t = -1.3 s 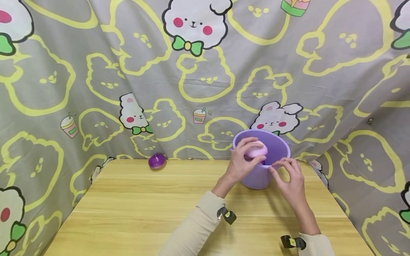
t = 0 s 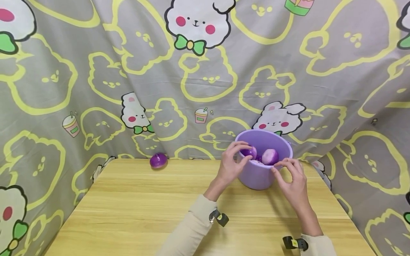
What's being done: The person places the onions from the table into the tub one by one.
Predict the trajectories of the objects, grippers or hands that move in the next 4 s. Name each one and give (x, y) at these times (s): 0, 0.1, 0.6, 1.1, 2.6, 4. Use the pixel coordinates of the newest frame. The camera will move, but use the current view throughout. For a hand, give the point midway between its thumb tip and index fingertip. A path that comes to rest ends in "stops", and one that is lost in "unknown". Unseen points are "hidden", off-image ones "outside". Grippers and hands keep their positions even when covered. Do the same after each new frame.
left hand: (253, 153) (250, 153) (238, 153) (230, 154) (194, 149) (172, 149)

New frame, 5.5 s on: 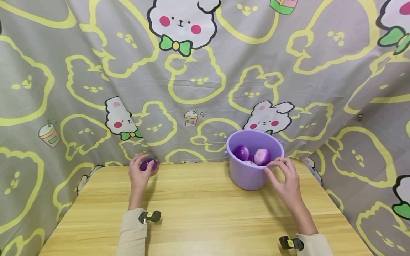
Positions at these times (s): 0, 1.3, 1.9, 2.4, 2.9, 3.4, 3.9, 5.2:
dark purple onion: (149, 166) (150, 166) (150, 166) (150, 167) (149, 166) (148, 165) (148, 164) (152, 157)

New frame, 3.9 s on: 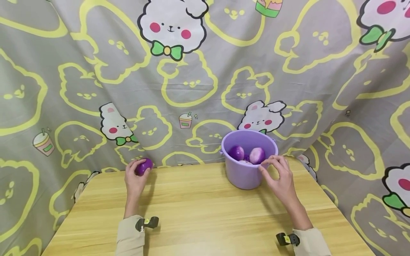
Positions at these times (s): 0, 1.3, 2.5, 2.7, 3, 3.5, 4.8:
dark purple onion: (143, 167) (146, 160) (159, 157) (162, 157) (166, 157) (170, 156) (186, 155)
left hand: (145, 166) (149, 159) (162, 157) (164, 158) (169, 158) (173, 158) (190, 158)

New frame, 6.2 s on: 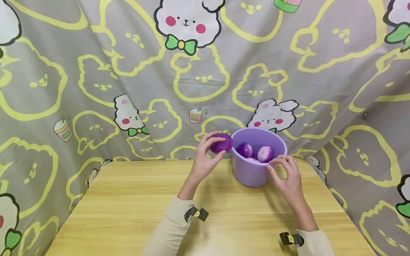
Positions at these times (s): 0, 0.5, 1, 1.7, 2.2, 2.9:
dark purple onion: (221, 144) (233, 143) (241, 143) (249, 151) (255, 142) (255, 142)
left hand: (225, 146) (238, 146) (246, 146) (250, 149) (248, 151) (229, 159)

